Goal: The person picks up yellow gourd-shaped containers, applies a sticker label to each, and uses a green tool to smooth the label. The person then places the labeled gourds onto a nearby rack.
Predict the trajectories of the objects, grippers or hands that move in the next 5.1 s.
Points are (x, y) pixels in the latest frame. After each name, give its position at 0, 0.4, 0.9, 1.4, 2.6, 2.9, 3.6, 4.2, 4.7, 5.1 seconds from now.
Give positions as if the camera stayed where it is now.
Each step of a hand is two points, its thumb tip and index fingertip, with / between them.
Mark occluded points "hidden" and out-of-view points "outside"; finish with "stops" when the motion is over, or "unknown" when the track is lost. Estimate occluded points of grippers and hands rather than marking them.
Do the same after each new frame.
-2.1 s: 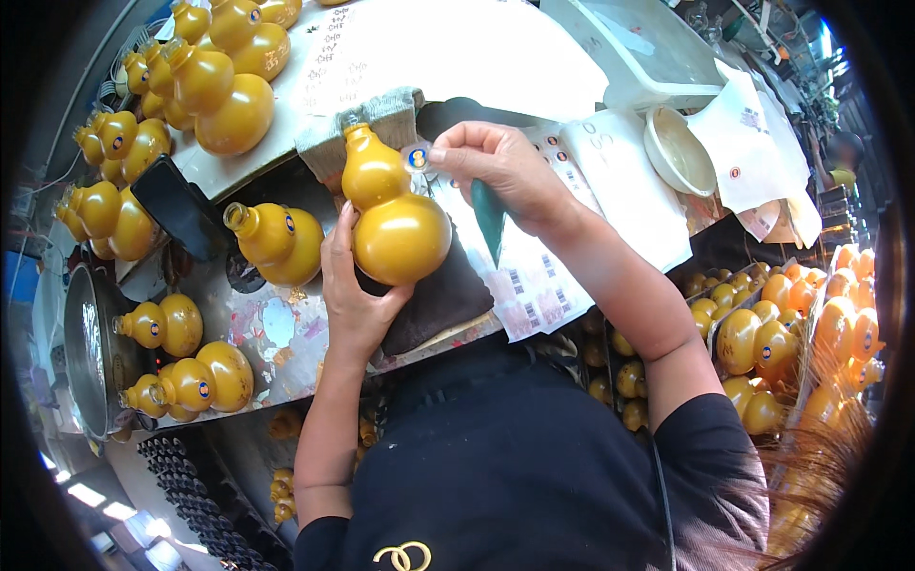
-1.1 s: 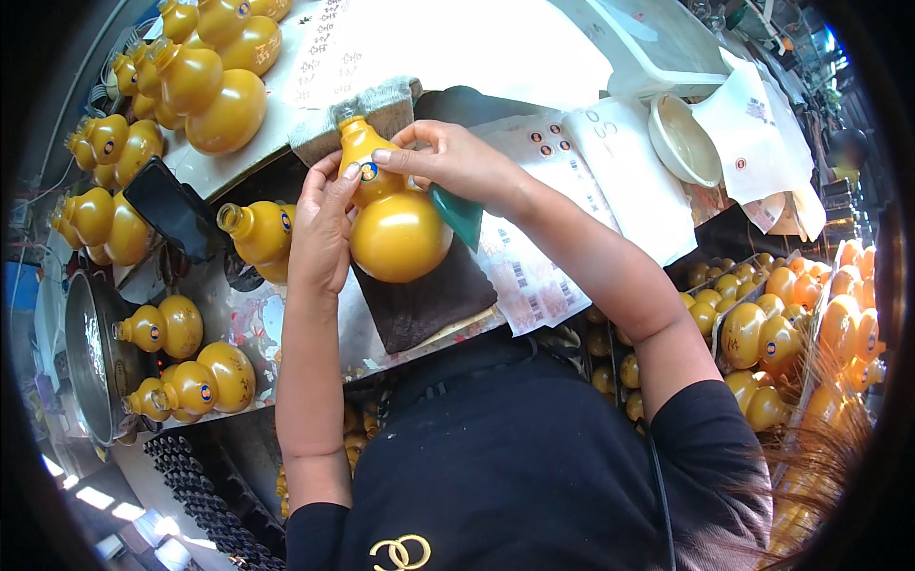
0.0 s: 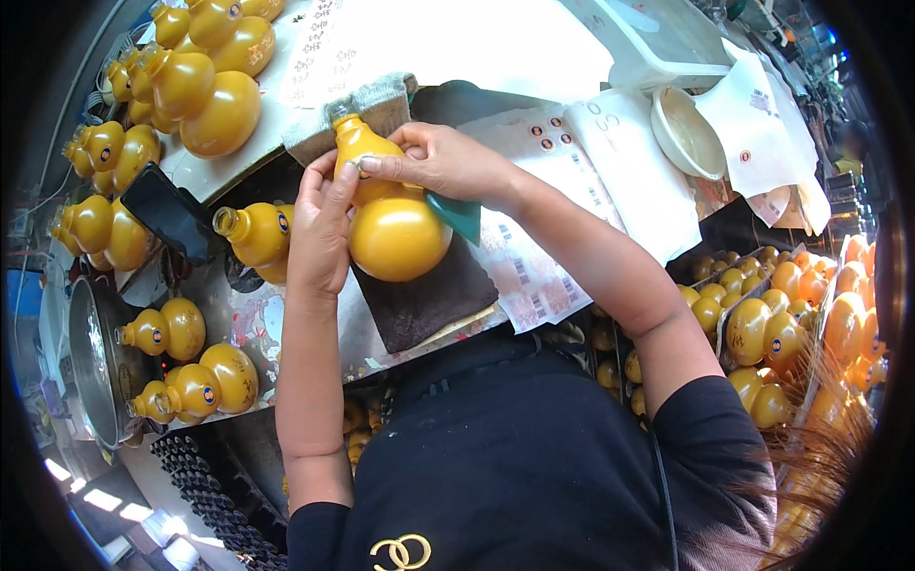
green plastic squeegee: (457, 217) (460, 213) (455, 207) (458, 202) (423, 146) (371, 123) (395, 140) (368, 112) (611, 271) (598, 342)
left hand: (346, 166)/(346, 151) (352, 166)/(348, 152) (344, 159)/(349, 151) (351, 167)/(347, 149) (366, 180)/(352, 150) (358, 171)/(355, 148) (336, 156)/(363, 147) (336, 152)/(366, 144) (362, 151)/(357, 143) (284, 218)/(284, 183)
right hand: (369, 168)/(385, 160) (375, 163)/(381, 164) (366, 148)/(383, 166) (362, 145)/(388, 167) (416, 102)/(402, 114) (358, 117)/(373, 94) (393, 145)/(400, 110) (356, 113)/(357, 80) (606, 209)/(591, 211) (599, 290)/(593, 281)

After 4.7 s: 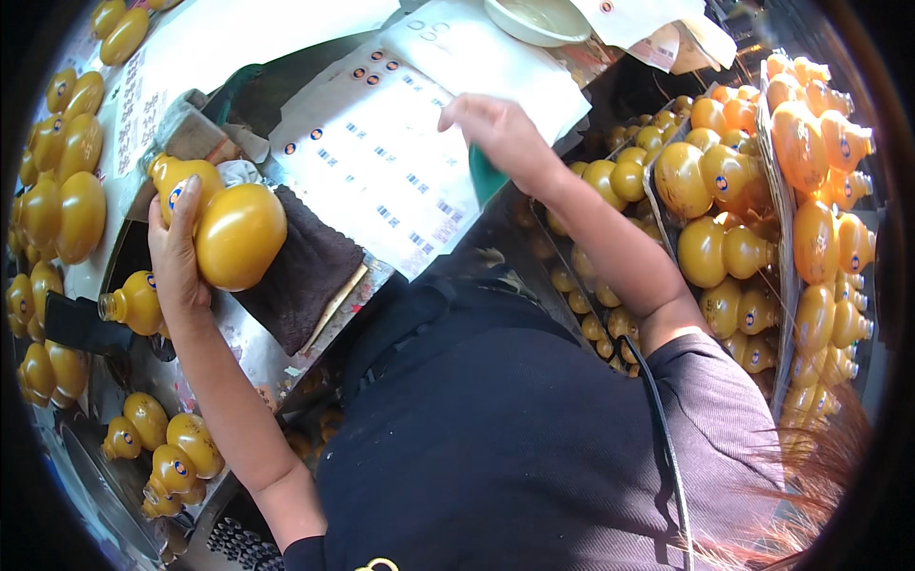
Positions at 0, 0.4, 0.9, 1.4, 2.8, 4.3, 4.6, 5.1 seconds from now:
green plastic squeegee: (485, 174) (513, 254) (514, 199) (267, 84) (338, 94) (355, 239) stops
left hand: (185, 182)/(188, 175) (143, 278)/(141, 246) (184, 328)/(164, 298) (213, 341)/(182, 325) (211, 311)/(188, 287) (231, 266)/(200, 235) (221, 263)/(200, 230) (234, 269)/(200, 233)
right hand: (447, 112)/(437, 123) (488, 200)/(481, 194) (475, 138)/(471, 145) (207, 70)/(179, 92) (299, 55)/(294, 42) (254, 228)/(263, 189) (248, 225)/(261, 183) (258, 232)/(265, 186)

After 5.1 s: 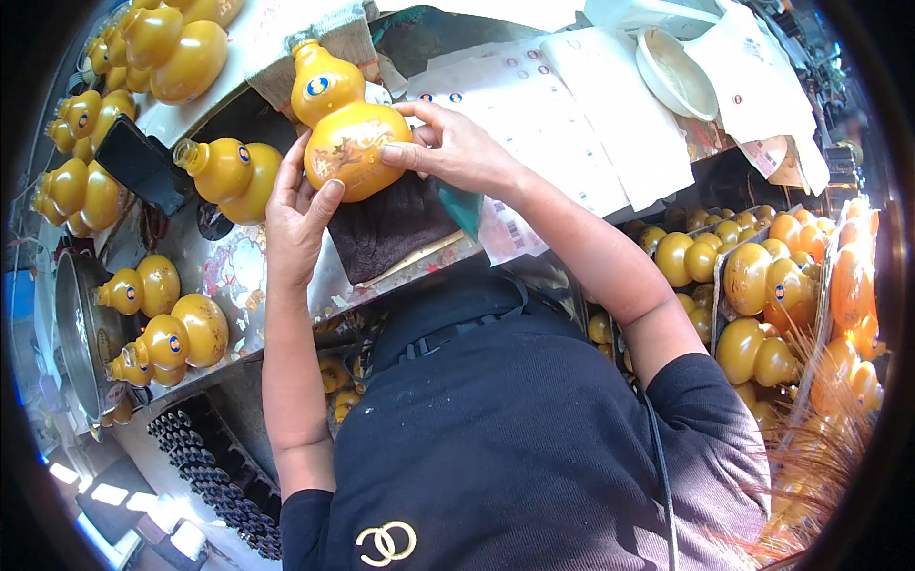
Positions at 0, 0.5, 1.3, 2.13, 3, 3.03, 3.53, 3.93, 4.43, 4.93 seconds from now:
green plastic squeegee: (460, 207) (458, 209) (426, 182) (451, 181) (445, 177) (446, 178) (457, 180) (449, 177) (452, 178) (460, 187)
left hand: (338, 179)/(311, 134) (339, 177)/(315, 134) (342, 177)/(317, 136) (321, 158)/(322, 132) (304, 148)/(323, 128) (301, 149)/(321, 129) (309, 153)/(316, 128) (317, 137)/(328, 121) (299, 149)/(326, 132) (319, 173)/(317, 132)
right hand: (381, 156)/(392, 121) (384, 149)/(395, 123) (423, 171)/(444, 157) (379, 126)/(385, 129) (370, 115)/(385, 126) (374, 112)/(384, 124) (374, 127)/(384, 121) (362, 124)/(387, 138) (375, 112)/(375, 135) (387, 129)/(382, 115)

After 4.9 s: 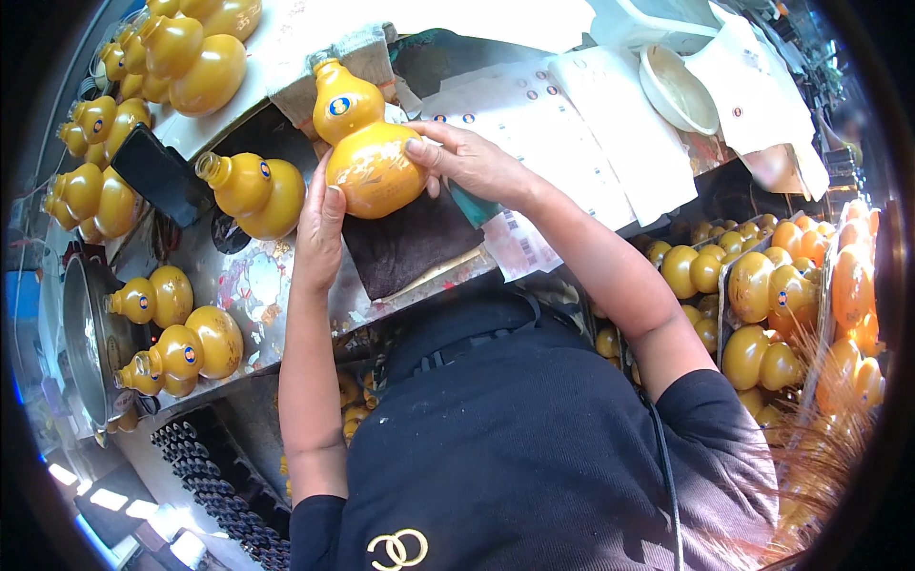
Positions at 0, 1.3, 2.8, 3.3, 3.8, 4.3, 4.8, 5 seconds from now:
green plastic squeegee: (475, 206) (475, 196) (381, 199) (389, 194) (411, 147) (425, 157) (439, 143) (396, 124)
left hand: (340, 191)/(335, 150) (308, 177)/(335, 146) (324, 175)/(332, 142) (321, 168)/(335, 143) (345, 155)/(337, 132) (313, 166)/(332, 142) (306, 163)/(331, 141) (315, 159)/(339, 136)
right hand: (407, 149)/(399, 135) (410, 129)/(399, 147) (414, 223)/(387, 213) (397, 211)/(379, 180) (402, 137)/(414, 112) (417, 155)/(441, 125) (422, 149)/(429, 116) (382, 135)/(388, 100)

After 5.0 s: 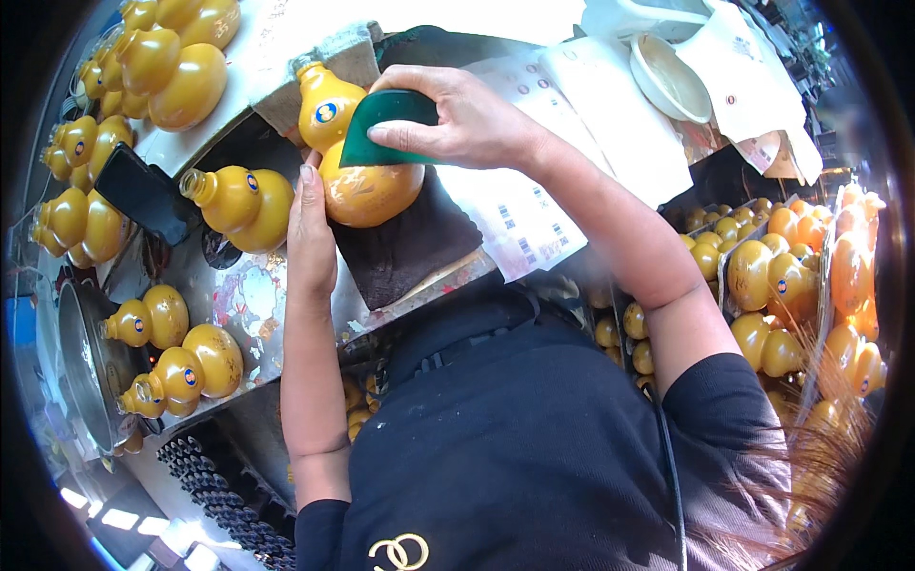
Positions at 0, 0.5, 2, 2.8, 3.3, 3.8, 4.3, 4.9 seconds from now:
green plastic squeegee: (386, 128) (364, 142) (452, 110) (492, 112) (484, 121) (485, 125) (477, 136) (445, 161)
left hand: (303, 169)/(326, 143) (313, 163)/(339, 139) (317, 339)/(319, 324) (335, 459)/(340, 461) (329, 462)/(334, 464) (328, 462)/(332, 465) (357, 466)/(361, 468) (333, 175)/(311, 146)
right hand: (372, 142)/(376, 103) (369, 149)/(352, 124) (443, 107)/(451, 85) (496, 104)/(495, 93) (487, 110)/(487, 97) (487, 115)/(487, 103) (475, 123)/(480, 109) (437, 153)/(451, 131)

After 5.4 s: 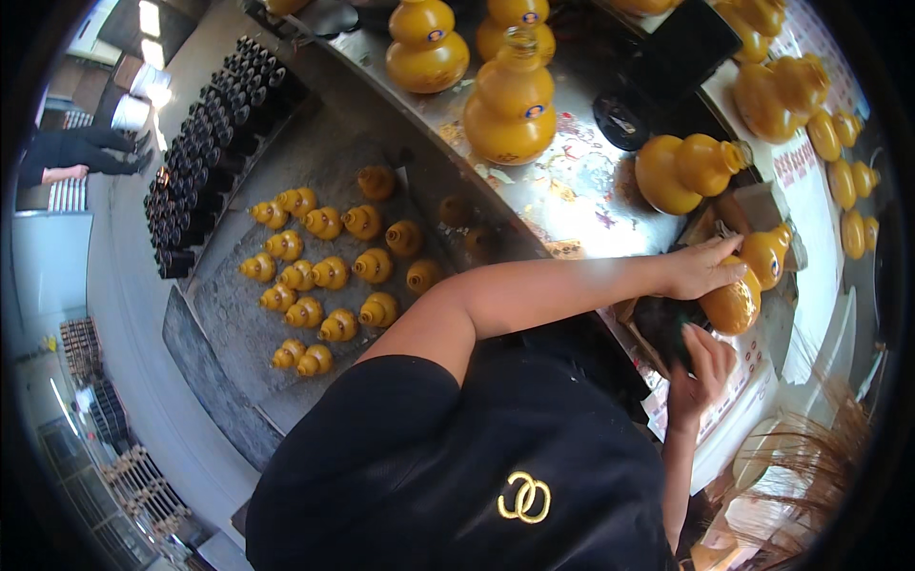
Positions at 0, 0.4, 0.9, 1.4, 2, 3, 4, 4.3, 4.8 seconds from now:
green plastic squeegee: (689, 345) (732, 339) (774, 333) (744, 378) (736, 373) (713, 391) (707, 370) stops
yellow gourd-shaped bottle: (376, 181) (376, 181) (376, 181) (373, 181) (358, 183) (417, 230) (616, 229) stops
left hand: (740, 270)/(737, 236) (742, 263)/(738, 238) (699, 302)/(718, 264) (361, 182)/(357, 170) (315, 196)/(315, 182) (299, 292)/(309, 264) (650, 224)/(685, 180) (340, 49)/(330, 47) (411, 40)/(376, 32)
right hand: (687, 356)/(692, 331) (734, 339)/(744, 327) (786, 336)/(788, 326) (768, 369)/(754, 375) (760, 361)/(744, 370) (734, 383)/(723, 383) (787, 467)/(809, 436) (775, 386)/(777, 370) (767, 347)/(761, 336)

